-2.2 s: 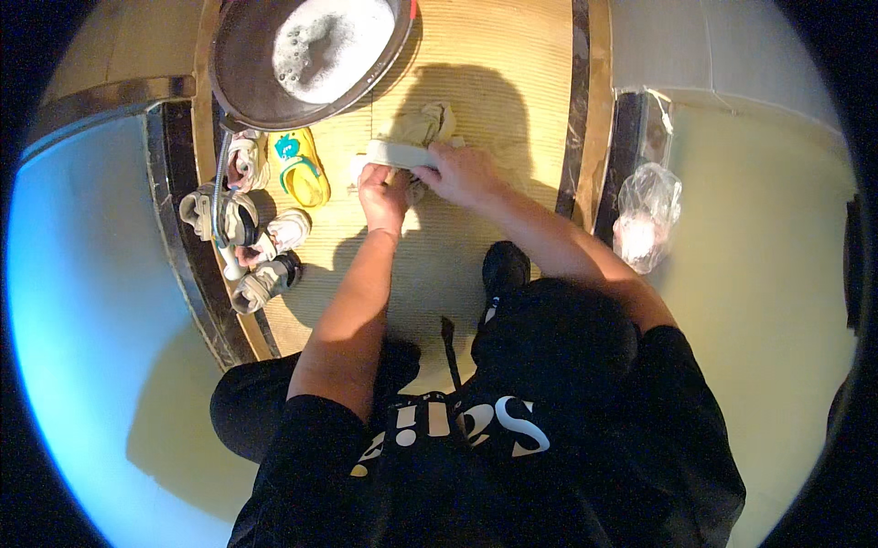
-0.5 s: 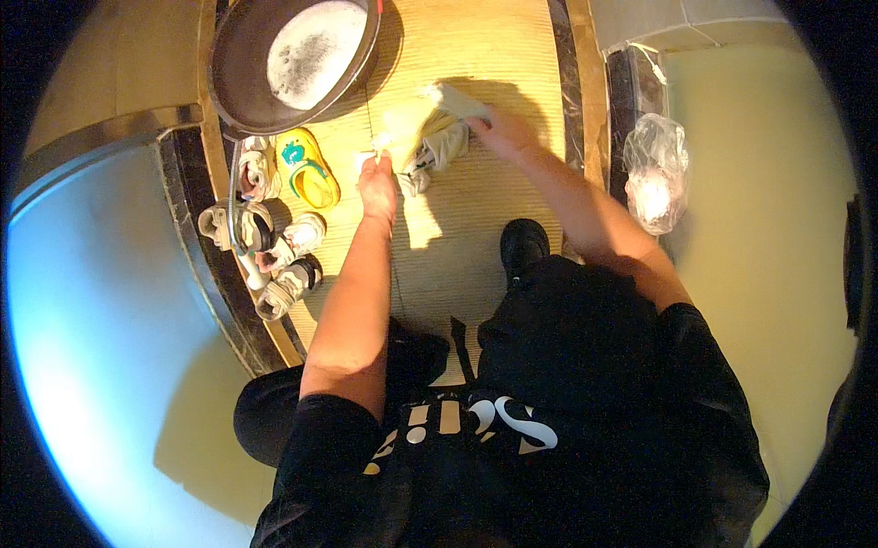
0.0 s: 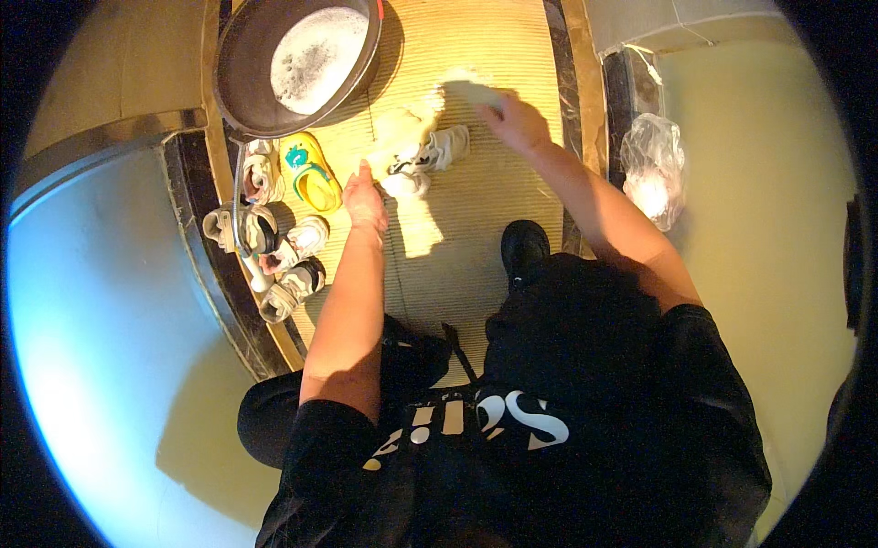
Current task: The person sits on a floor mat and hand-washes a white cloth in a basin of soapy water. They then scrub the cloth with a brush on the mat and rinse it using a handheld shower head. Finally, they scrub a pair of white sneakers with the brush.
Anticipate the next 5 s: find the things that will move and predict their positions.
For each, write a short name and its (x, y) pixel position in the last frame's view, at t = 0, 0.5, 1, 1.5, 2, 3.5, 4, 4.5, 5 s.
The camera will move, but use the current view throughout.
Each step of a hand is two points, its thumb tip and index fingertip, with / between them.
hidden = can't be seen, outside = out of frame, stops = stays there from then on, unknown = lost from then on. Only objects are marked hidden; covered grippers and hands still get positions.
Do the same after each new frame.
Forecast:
white scrub brush: (477, 95) (460, 110) (468, 75) (449, 95) (436, 100) (455, 93) (443, 97) (436, 128) (432, 140)
pale yellow cloth: (402, 130) (402, 130) (402, 130) (402, 130) (402, 130) (402, 130) (401, 124) (443, 143) (444, 150)
plain white sock: (449, 142) (467, 147) (448, 117) (437, 138) (432, 148) (438, 129) (426, 150) (408, 169) (409, 177)
left hand: (360, 162)/(370, 165) (386, 200)/(362, 190) (436, 165)/(421, 152) (414, 135)/(422, 127) (420, 178)/(413, 176) (441, 199)/(432, 162) (385, 142)/(372, 124) (442, 189)/(435, 160) (443, 202)/(438, 165)
right hand: (464, 118)/(487, 113) (464, 126)/(467, 122) (483, 83)/(483, 95) (485, 100)/(488, 104) (486, 97)/(488, 98) (483, 100)/(512, 98) (468, 105)/(484, 113) (464, 137)/(468, 136) (463, 148)/(472, 136)

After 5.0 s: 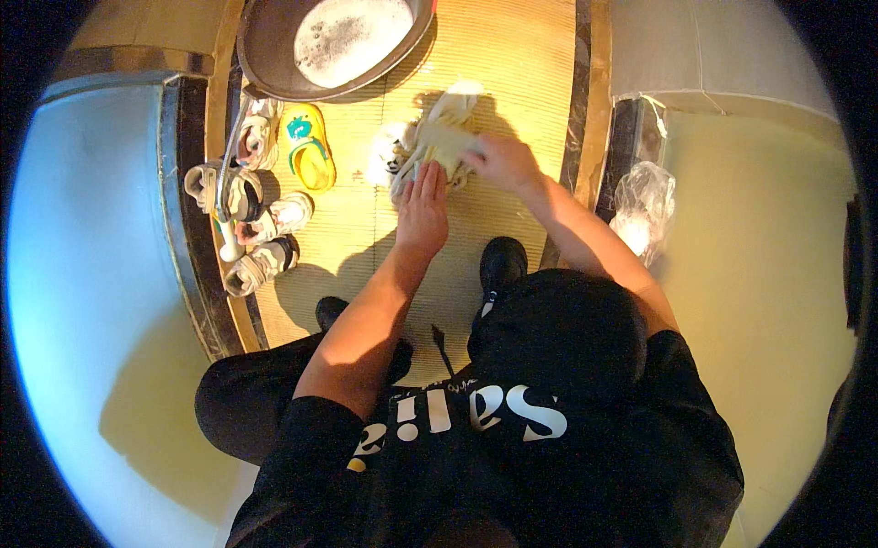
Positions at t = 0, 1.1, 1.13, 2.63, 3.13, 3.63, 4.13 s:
white scrub brush: (453, 141) (520, 124) stops
pale yellow cloth: (447, 153) (449, 149) (446, 154) (461, 183) stops
white socks with black-striped cuffs: (388, 152) (392, 145) (391, 144) (388, 142) (391, 135) (402, 132) (394, 157)
left hand: (436, 205)/(439, 167) (378, 158)/(375, 160) (376, 157)/(372, 160) (382, 147)/(378, 143) (366, 146)/(372, 138) (346, 155)/(358, 148) (361, 176)/(351, 172)
right hand: (467, 156)/(477, 146) (459, 127)/(467, 105) (446, 132)/(450, 108) (402, 139)/(405, 134) (417, 129)/(414, 129) (467, 81)/(459, 84) (431, 123)/(440, 109)

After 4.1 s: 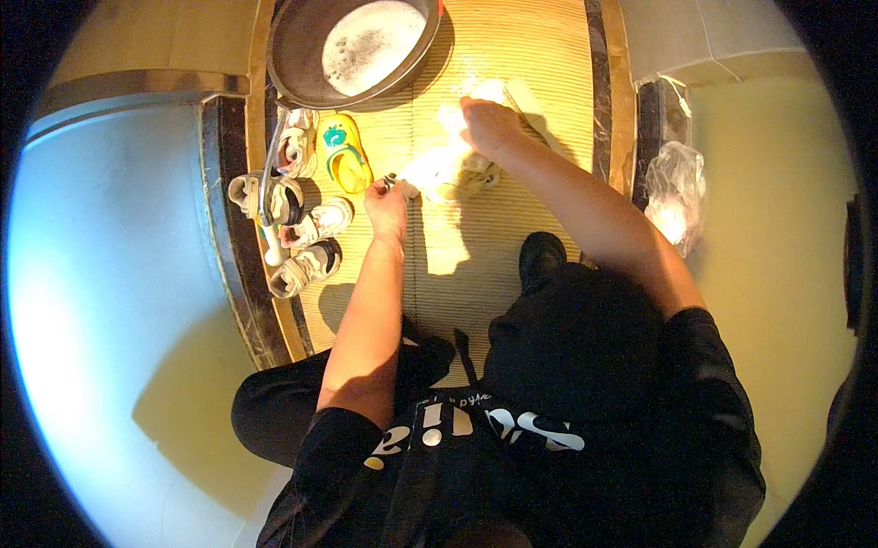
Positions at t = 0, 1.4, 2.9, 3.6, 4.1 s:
white socks with black-striped cuffs: (428, 160) (444, 92) (464, 132) (471, 129) (462, 131)
pink soap bar: (668, 223) (668, 223) (677, 228) (500, 80) (482, 106)
left hand: (397, 180)/(388, 178) (406, 147)/(398, 134) (464, 187)/(461, 161) (461, 196)/(460, 167) (461, 196)/(461, 166)
right hand: (460, 125)/(468, 111) (495, 26)/(472, 29) (685, 229)/(688, 225) (493, 85)/(493, 89) (485, 142)/(480, 111)

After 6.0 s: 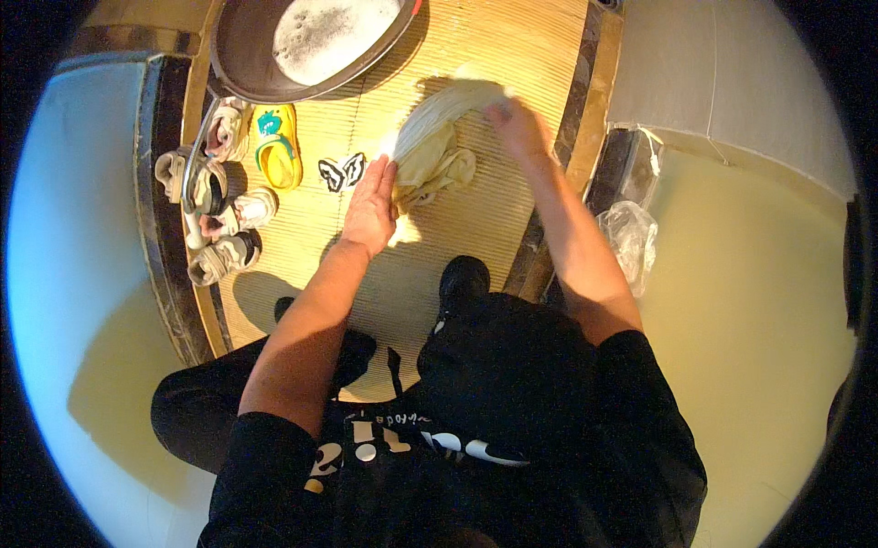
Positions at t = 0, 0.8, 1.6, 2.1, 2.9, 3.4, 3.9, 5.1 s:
white scrub brush: (483, 99) (401, 151) (407, 147) (397, 160) (449, 118) (439, 124) (405, 167) (499, 87)
white socks with black-striped cuffs: (428, 116) (428, 119) (418, 125) (418, 122) (415, 124) (413, 127) (417, 128) (426, 119)
right hand: (486, 112)/(502, 111) (436, 159)/(456, 148) (434, 150)/(452, 136) (430, 158)/(454, 150) (455, 121)/(483, 126) (450, 130)/(478, 131) (435, 160)/(458, 155) (506, 103)/(526, 111)

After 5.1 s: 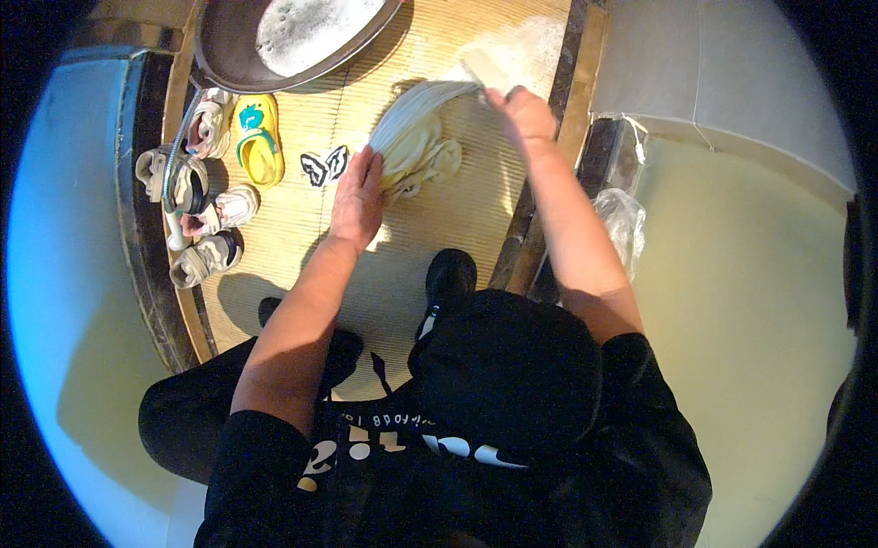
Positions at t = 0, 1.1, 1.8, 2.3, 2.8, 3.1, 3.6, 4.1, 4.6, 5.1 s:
white scrub brush: (486, 74) (399, 136) (464, 81) (489, 85) (486, 72) (411, 119) (432, 113) (462, 103) (469, 84) (500, 67)
pale yellow cloth: (416, 153) (416, 153) (416, 153) (416, 153) (416, 153) (416, 153) (416, 153) (416, 153) (409, 163) (416, 93)
white socks with black-striped cuffs: (407, 111) (402, 113) (398, 118) (399, 117) (397, 116) (390, 132) (395, 125) (396, 125) (395, 126) (323, 165)
left hand: (369, 188)/(377, 156) (370, 192)/(373, 157) (369, 188)/(376, 159) (373, 190)/(378, 156) (373, 189)/(376, 156) (369, 189)/(374, 156) (369, 190)/(378, 155) (398, 182)/(399, 162) (393, 166)/(395, 158) (391, 107)/(404, 109)
right hand: (489, 93)/(509, 102) (410, 141)/(433, 134) (470, 90)/(494, 100) (481, 103)/(506, 117) (483, 88)/(510, 101) (419, 134)/(443, 135) (435, 128)/(462, 133) (464, 112)/(488, 123) (476, 101)/(502, 116) (493, 84)/(507, 102)

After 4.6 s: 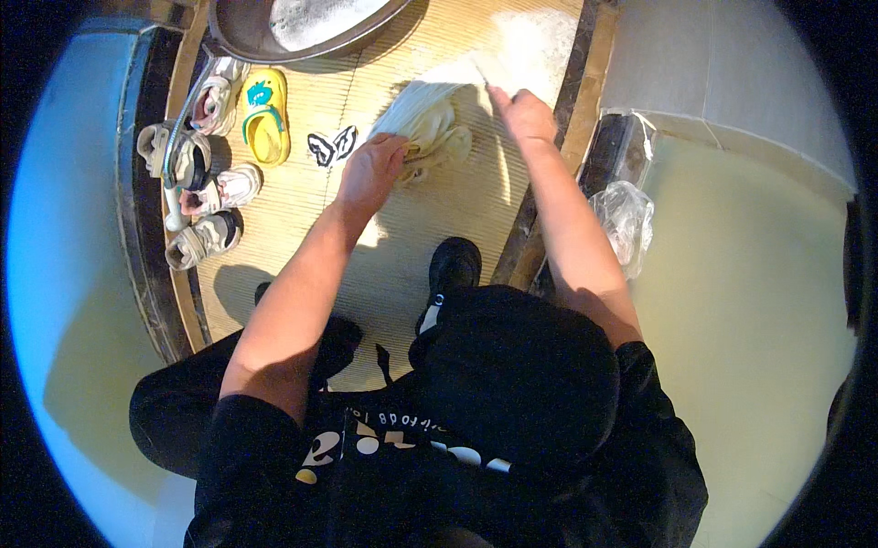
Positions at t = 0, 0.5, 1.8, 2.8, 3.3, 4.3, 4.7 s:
white scrub brush: (483, 74) (515, 58) (402, 108) (500, 44) (415, 103) (409, 106) (399, 112)
pale yellow cloth: (428, 137) (444, 64) (417, 77) (445, 67) (455, 66) (451, 75) (440, 72)
white socks with black-striped cuffs: (407, 110) (331, 145) stops
left hand: (403, 149)/(405, 142) (406, 89)/(418, 93) (387, 137)/(389, 154) (401, 141)/(404, 104) (395, 151)/(393, 112) (401, 158)/(402, 122) (395, 157)/(400, 118)
right hand: (490, 90)/(514, 108) (508, 73)/(520, 94) (403, 113)/(428, 113) (477, 58)/(486, 65) (423, 105)/(445, 108) (416, 121)/(438, 126) (424, 113)/(447, 118)

